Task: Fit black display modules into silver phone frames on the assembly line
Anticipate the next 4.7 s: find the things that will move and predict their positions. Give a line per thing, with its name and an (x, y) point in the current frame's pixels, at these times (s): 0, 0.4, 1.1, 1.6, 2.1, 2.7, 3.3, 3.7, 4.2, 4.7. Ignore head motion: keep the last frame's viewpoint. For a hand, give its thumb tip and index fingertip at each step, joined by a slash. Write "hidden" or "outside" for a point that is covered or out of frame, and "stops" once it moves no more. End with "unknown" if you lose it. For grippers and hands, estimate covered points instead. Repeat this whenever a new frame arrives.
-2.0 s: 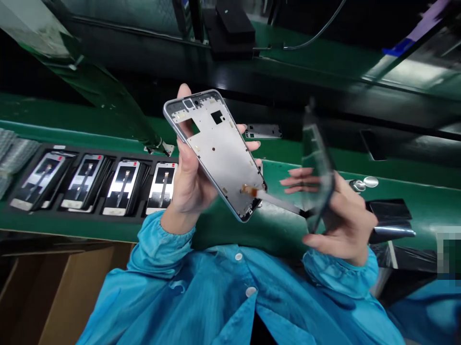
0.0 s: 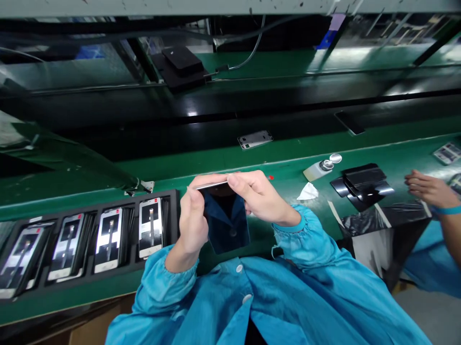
silver phone frame: (225, 217) (194, 212) (197, 223) (204, 188) (230, 182) (275, 202) (293, 209) (295, 210) (306, 234) (311, 222)
black display module: (225, 217) (194, 212) (197, 223) (204, 188) (230, 182) (275, 202) (293, 209) (295, 210) (306, 234) (311, 222)
white wiping cloth: (308, 193) (308, 193) (308, 193) (308, 193) (308, 193) (286, 185) (319, 181) (319, 195) (336, 171) (350, 204)
left hand: (187, 185)/(222, 179) (130, 184)/(175, 170) (114, 191)/(162, 179) (137, 166)/(172, 157) (216, 161)/(207, 147) (267, 182)/(264, 167) (281, 187)/(277, 173) (287, 193)/(283, 181) (290, 208)/(294, 189) (296, 198)/(301, 178)
right hand: (222, 174)/(198, 192) (233, 237)/(237, 237) (242, 264)/(257, 262) (226, 236)/(232, 249) (281, 197)/(281, 196) (288, 186)/(284, 181) (336, 178)/(295, 173) (321, 192)/(299, 198) (344, 172)/(320, 192) (342, 213)/(325, 197)

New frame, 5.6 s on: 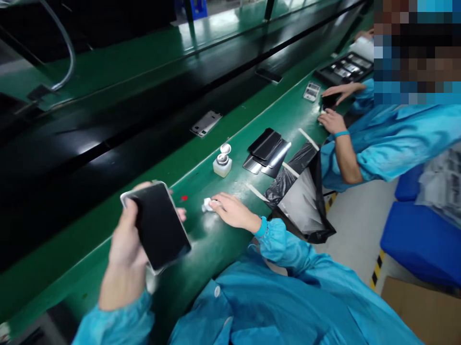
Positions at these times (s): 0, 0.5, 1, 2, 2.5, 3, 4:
silver phone frame: (157, 226) (178, 168) (189, 140) stops
black display module: (157, 226) (178, 168) (189, 140) stops
white wiping cloth: (208, 204) (223, 199) stops
silver phone frame: (206, 124) (206, 124) (206, 124) (174, 178) (195, 202) (199, 205) (199, 205)
stack of display modules: (268, 149) (266, 150) (269, 151) (261, 171) (255, 187) (183, 268) (175, 315)
right hand: (202, 202)/(208, 210) (272, 140)/(289, 144) (276, 131)/(279, 134) unknown

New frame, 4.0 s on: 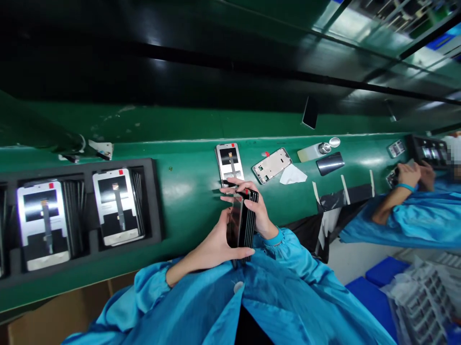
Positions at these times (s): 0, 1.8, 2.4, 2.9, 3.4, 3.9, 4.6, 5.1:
silver phone frame: (272, 166) (272, 166) (271, 162) (255, 173) (225, 218) (242, 177) (271, 183) (247, 180)
stack of display modules: (243, 222) (199, 163) (195, 168) stops
black display module: (330, 164) (318, 162) (329, 160) (322, 191) (253, 176) (253, 147) (291, 155) (250, 134)
left hand: (252, 250)/(241, 210) (216, 158)/(176, 142) (263, 176)/(258, 156) (227, 147)/(236, 138) (210, 181)/(242, 206) (238, 190)/(237, 166) (269, 202)/(262, 167) (233, 163)/(232, 147)
right hand: (243, 201)/(239, 193) (325, 159)/(337, 159) (346, 157)/(352, 163) (347, 159)/(323, 164) (250, 122)/(227, 145) (276, 155)/(269, 141) (311, 141)/(297, 144) (271, 150)/(273, 157)

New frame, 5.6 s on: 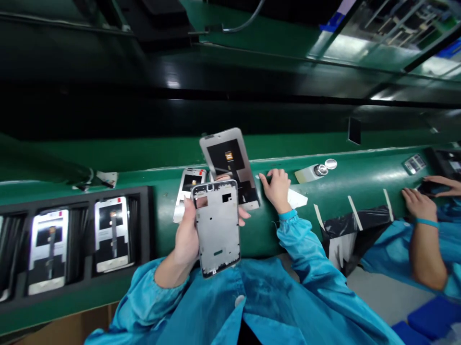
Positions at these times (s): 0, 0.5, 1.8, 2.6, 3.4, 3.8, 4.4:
silver phone frame: (217, 228) (219, 248) (177, 205) (190, 221) (177, 222) (184, 226) (187, 232)
black display module: (230, 168) (245, 166) (253, 208) (225, 199) (217, 205) (203, 198) (194, 201)
left hand: (185, 192)/(235, 199) (166, 205)/(244, 200) (62, 186)/(119, 135) (138, 246)/(152, 171) (133, 249)/(134, 178) (155, 264)/(143, 188) (172, 278)/(156, 192)
right hand: (260, 174)/(265, 177) (274, 193)/(239, 192) (261, 260)/(254, 212) (224, 252)/(216, 195) (226, 262)/(211, 197) (215, 265)/(203, 199) (204, 258)/(189, 208)

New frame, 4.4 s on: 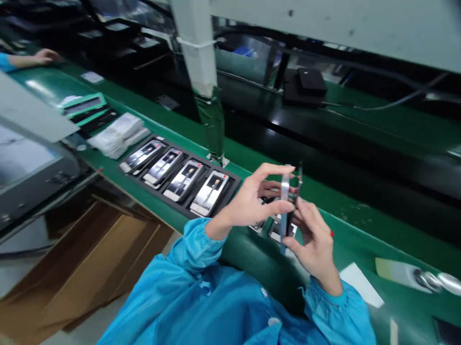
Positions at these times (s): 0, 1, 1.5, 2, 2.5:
silver phone frame: (285, 211) (300, 207) (299, 190) (318, 246) (327, 251)
black display module: (297, 196) (304, 207) (299, 190) (318, 246) (327, 251)
left hand: (292, 220)/(293, 174) (308, 209)/(312, 169) (307, 181)/(299, 156) (306, 194)/(323, 215) (338, 211)/(338, 224)
right hand: (279, 239)/(290, 198) (280, 239)/(283, 200) (286, 221)/(285, 198) (356, 220)/(309, 231) (359, 216)/(321, 233)

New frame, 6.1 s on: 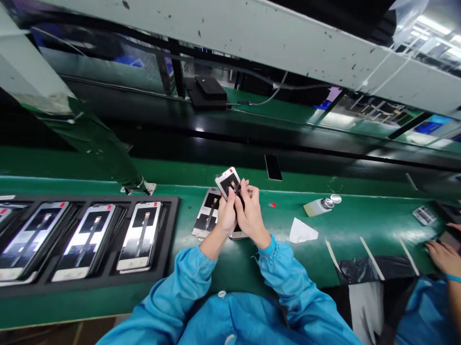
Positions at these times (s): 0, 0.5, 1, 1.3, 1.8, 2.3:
black display module: (231, 189) (245, 204) (254, 204) (238, 194) (225, 189) (227, 188)
left hand: (233, 188)/(244, 185) (248, 212)/(247, 194) (249, 207)/(255, 191) (244, 194)/(250, 194) (232, 183)/(237, 188) (234, 183)/(236, 190)
right hand: (236, 200)/(238, 179) (251, 205)/(249, 192) (262, 193)/(259, 199) (278, 191)/(278, 197) (273, 200)/(277, 207) (274, 202)/(277, 206)

